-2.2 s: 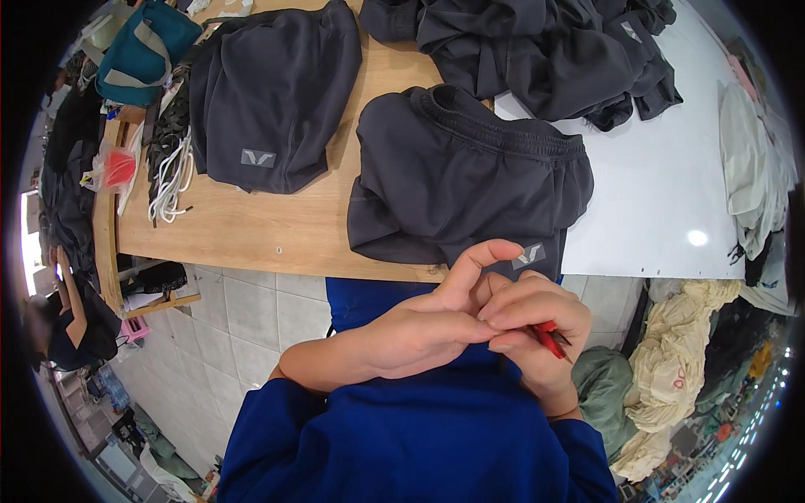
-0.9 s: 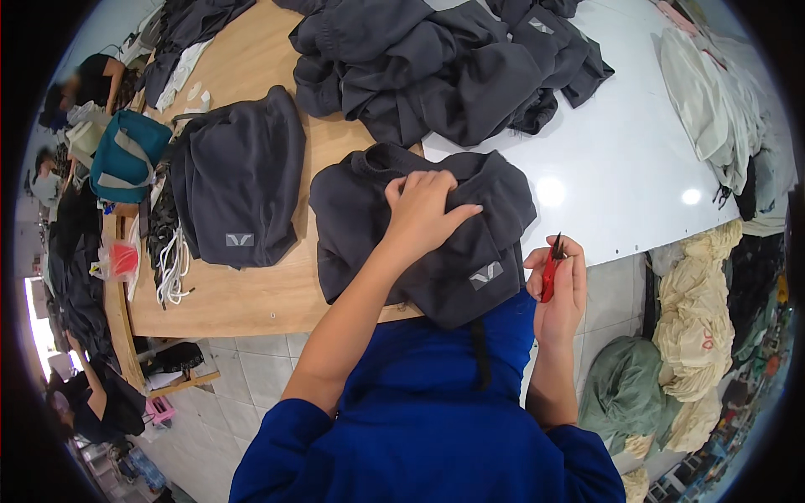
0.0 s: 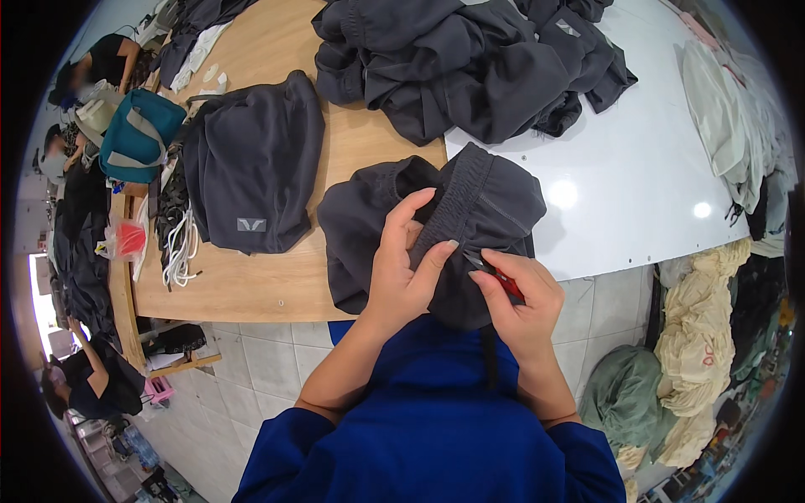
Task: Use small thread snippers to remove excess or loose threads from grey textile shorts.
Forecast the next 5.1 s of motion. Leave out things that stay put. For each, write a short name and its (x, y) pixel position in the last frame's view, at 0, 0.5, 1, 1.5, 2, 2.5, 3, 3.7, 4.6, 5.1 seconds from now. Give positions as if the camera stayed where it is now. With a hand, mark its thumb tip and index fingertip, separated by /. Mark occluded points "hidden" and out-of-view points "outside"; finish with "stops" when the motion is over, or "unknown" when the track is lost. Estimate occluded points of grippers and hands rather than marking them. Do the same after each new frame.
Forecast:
dark grey shorts: (438, 230) (434, 232) (434, 225) (438, 234) (428, 234) (435, 233) (440, 232) (443, 240) (464, 247) (470, 249)
red thread snippers: (498, 275) (511, 271) (530, 262) (524, 265) (506, 257) (550, 239) (589, 237) (481, 238) (584, 221) (587, 216)
left hand: (447, 244)/(424, 193) (442, 245)/(429, 198) (424, 228)/(423, 207) (435, 215)/(435, 229) (425, 212)/(414, 225) (311, 187)/(311, 179) (466, 280)/(473, 250) (399, 287)/(385, 299) (390, 273)/(396, 263) (395, 262)/(401, 267)
right hand: (475, 275)/(488, 257) (487, 270)/(496, 251) (540, 245)/(530, 231) (528, 264)/(526, 239) (482, 264)/(498, 233) (542, 238)/(553, 215) (574, 221)/(573, 208) (463, 233)/(454, 213) (577, 217)/(561, 210) (571, 212)/(576, 192)

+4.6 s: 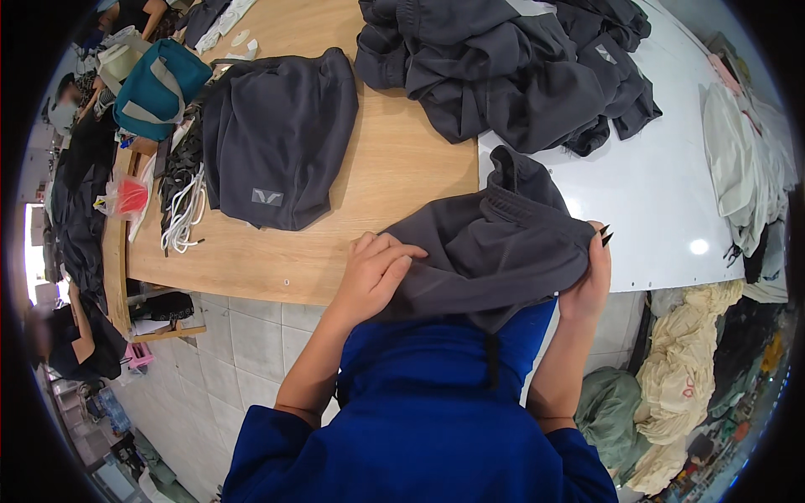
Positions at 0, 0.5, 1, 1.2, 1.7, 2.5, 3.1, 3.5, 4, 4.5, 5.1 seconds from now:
dark grey shorts: (491, 249) (496, 251) (437, 220) (436, 217) (460, 212) (465, 209) (463, 211) stops
red thread snippers: (602, 240) (606, 236) (493, 295) (452, 313) (524, 283) (530, 279) (523, 273) (530, 262) (509, 269) (495, 259) (492, 262)
left hand: (410, 265)/(416, 256) (419, 254)/(423, 261) (301, 221)/(294, 206) (349, 267)/(329, 238) (379, 185)/(392, 158) (501, 304)/(491, 266) (474, 276)/(458, 243) (465, 252)/(471, 243) (446, 246)/(459, 246) (452, 249)/(457, 234) (453, 251)/(456, 235)
right hand: (597, 236)/(583, 227) (591, 230)/(598, 212) (466, 293)/(465, 285) (431, 321)/(437, 302) (526, 250)/(520, 252) (520, 263)/(510, 262) (512, 254)/(495, 235) (510, 247)/(494, 231) (494, 278)/(493, 248) (490, 267)/(494, 249) (492, 271)/(495, 252)

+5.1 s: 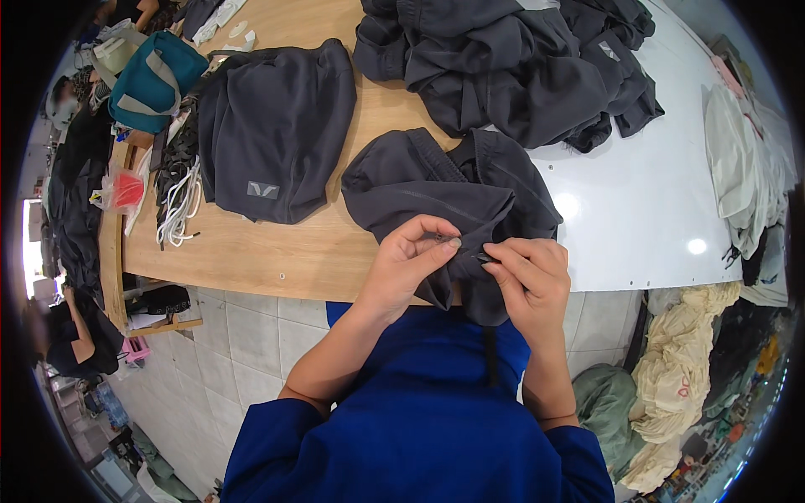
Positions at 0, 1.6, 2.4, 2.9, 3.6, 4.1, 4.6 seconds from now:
red thread snippers: (491, 259) (483, 267) (479, 267) (481, 269) (519, 261) (571, 255) (663, 282)
left hand: (451, 247)/(455, 230) (452, 250)/(452, 227) (449, 252)/(448, 223) (447, 244)/(442, 212) (448, 248)/(443, 211) (442, 249)/(443, 205) (439, 341)/(458, 309)
right hand: (491, 268)/(494, 249) (487, 276)/(488, 259) (483, 273)/(485, 259) (483, 275)/(486, 260) (489, 267)/(500, 247) (575, 229)/(563, 235) (661, 265)/(658, 273)

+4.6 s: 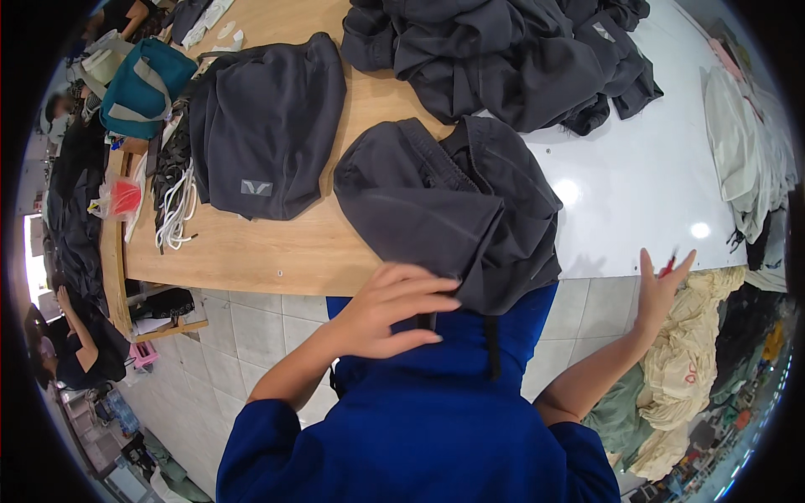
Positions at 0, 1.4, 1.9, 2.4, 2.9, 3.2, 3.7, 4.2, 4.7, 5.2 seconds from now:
dark grey shorts: (455, 207) (466, 206) (451, 192) (452, 185) (452, 190) stops
red thread snippers: (668, 267) (570, 230) (522, 228) (506, 278) (525, 340) (523, 272) (509, 269) (502, 270) (503, 275) (498, 271)
left hand: (438, 333)/(455, 300) (410, 233)/(415, 226) (357, 215)/(400, 194) (451, 242)/(455, 221) (435, 233)/(436, 217) (438, 243)/(442, 223) (440, 248)/(443, 225) stops
right hand: (665, 249)/(662, 257) (545, 210)/(543, 234) (507, 218)/(523, 216) (473, 264)/(494, 233) (477, 339)/(499, 297) (500, 276)/(519, 242) (494, 275)/(506, 243) (490, 276)/(500, 242) stops

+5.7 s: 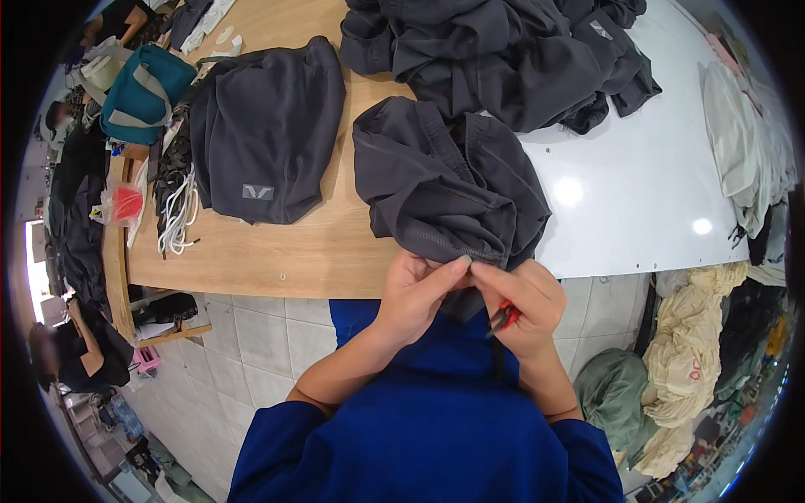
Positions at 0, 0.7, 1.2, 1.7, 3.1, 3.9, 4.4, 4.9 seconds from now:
dark grey shorts: (452, 194) (451, 194) (450, 193) (451, 196) (451, 197) (447, 208) (447, 208) (439, 211)
red thread snippers: (504, 316) (510, 271) (508, 270) (506, 271) (525, 272) (567, 230) (500, 299) (522, 257)
left hand: (456, 262)/(463, 241) (440, 249)/(443, 231) (448, 252)/(453, 237) (445, 252)/(456, 239) (451, 260)/(455, 236) (271, 219)/(233, 187) (384, 310)/(376, 238) (370, 228)/(372, 210)
right hand: (480, 284)/(480, 264) (490, 270)/(511, 250) (488, 269)/(509, 252) (486, 270)/(508, 253) (498, 273)/(519, 251) (559, 232)/(565, 216) (479, 291)/(486, 250) (500, 237)/(495, 219)

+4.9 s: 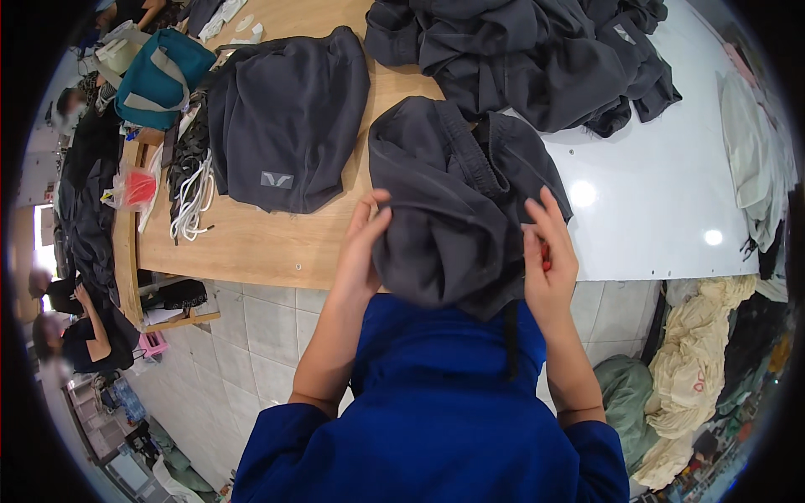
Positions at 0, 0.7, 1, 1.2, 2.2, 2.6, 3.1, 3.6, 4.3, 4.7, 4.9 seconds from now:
dark grey shorts: (463, 207) (467, 193) (469, 200) (467, 199) (439, 192) (426, 200) (442, 193) (448, 200) (441, 192) stops
red thread snippers: (545, 258) (544, 246) (560, 235) (552, 233) (529, 254) (525, 250) (543, 198) (569, 210) (553, 261) (548, 257) (545, 263)
left hand: (392, 221)/(394, 203) (359, 184)/(371, 176) (392, 218)/(384, 213) (361, 191)/(368, 203) (454, 202)/(457, 201) (351, 168)/(377, 158) (474, 290)/(467, 242) (428, 239)/(441, 246) (386, 208)/(400, 255) (475, 271)/(434, 219) (462, 262)/(455, 264)
right hand: (523, 236)/(519, 218) (519, 234)/(513, 235) (550, 212)/(545, 200) (542, 206)/(537, 193) (517, 250)/(528, 218) (509, 248)/(501, 240) (537, 198)/(497, 188) (559, 206)/(534, 194) (534, 248)/(517, 246) (538, 233)/(532, 237) (522, 255)/(513, 244)

